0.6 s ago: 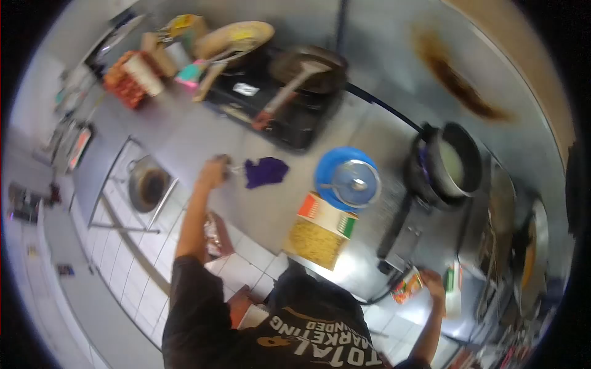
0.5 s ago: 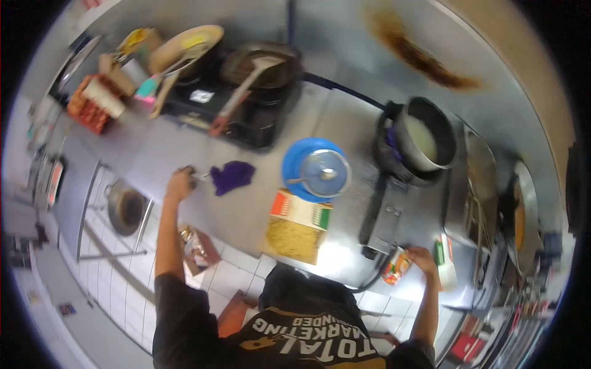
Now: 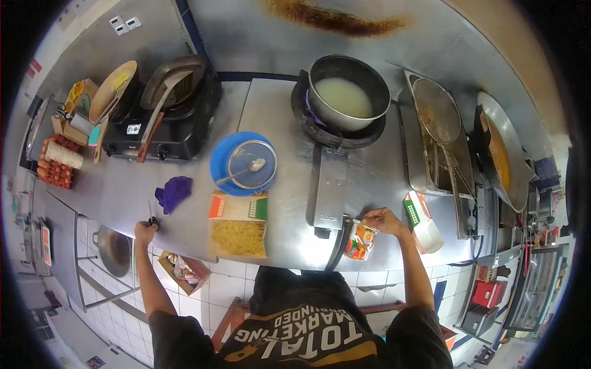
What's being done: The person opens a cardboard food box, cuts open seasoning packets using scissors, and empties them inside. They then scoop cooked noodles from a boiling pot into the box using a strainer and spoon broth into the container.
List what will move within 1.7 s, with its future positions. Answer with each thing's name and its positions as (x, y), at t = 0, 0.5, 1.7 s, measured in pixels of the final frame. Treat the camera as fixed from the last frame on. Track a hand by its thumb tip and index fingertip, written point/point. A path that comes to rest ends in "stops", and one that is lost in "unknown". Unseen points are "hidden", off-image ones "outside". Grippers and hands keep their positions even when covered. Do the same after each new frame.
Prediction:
black-handled scissors: (151, 218) (311, 237) (359, 235)
orange noodle seasoning packets: (361, 240) (359, 239) (374, 241)
left hand: (152, 225)/(150, 225) (311, 243)/(302, 239) (343, 239)/(345, 228)
right hand: (365, 221)/(365, 220) (363, 219)/(362, 218) (383, 238)/(386, 237)

